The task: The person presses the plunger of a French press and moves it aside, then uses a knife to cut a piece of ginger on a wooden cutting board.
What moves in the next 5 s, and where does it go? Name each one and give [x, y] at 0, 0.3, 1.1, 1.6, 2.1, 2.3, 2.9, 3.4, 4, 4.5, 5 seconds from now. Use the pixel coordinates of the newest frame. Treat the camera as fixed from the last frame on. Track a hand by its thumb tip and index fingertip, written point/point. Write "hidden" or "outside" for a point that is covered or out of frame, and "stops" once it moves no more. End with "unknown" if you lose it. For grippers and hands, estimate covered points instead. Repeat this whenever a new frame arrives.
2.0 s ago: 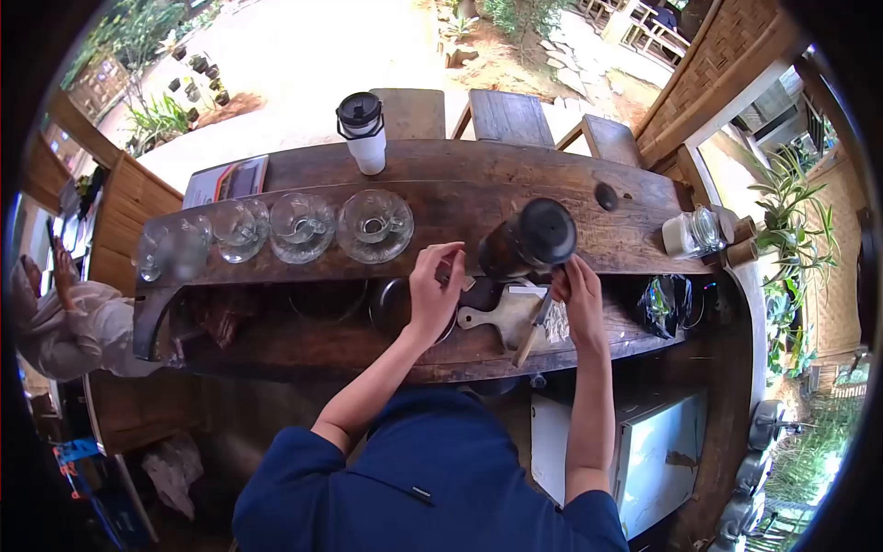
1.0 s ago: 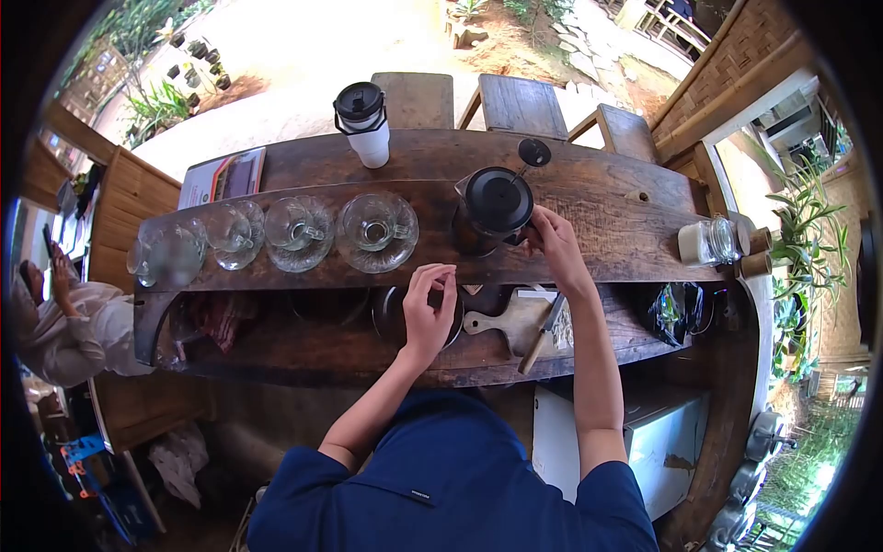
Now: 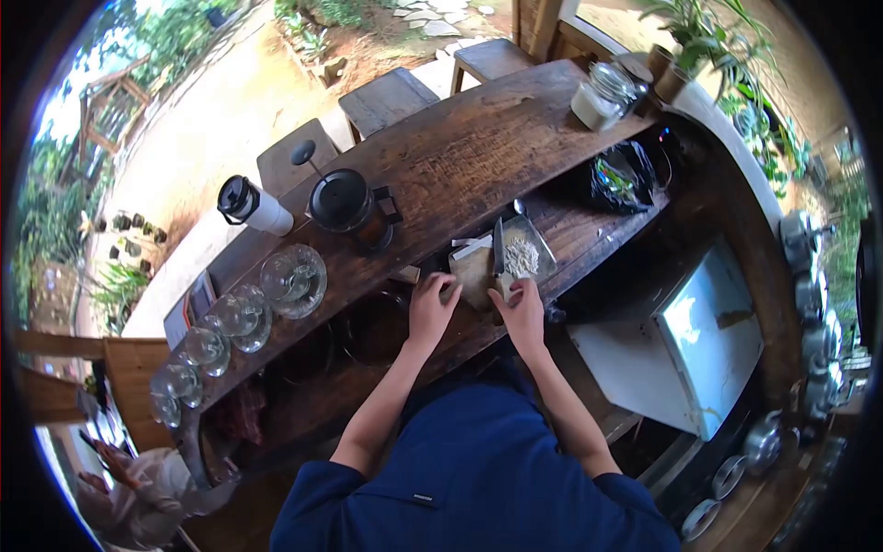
knife with wooden handle: [501, 262] [498, 262] [520, 316] stops
pale piece of ginger: hidden hidden [474, 249] [492, 284] stops
left hand: [459, 288]/[451, 281] [481, 256]/[476, 242] [473, 261]/[476, 245] [487, 294]/[489, 286] [495, 302]/[495, 290] stops
right hand: [495, 291]/[516, 288] [488, 293]/[510, 282] [527, 343]/[528, 342] [526, 334]/[532, 341] stops

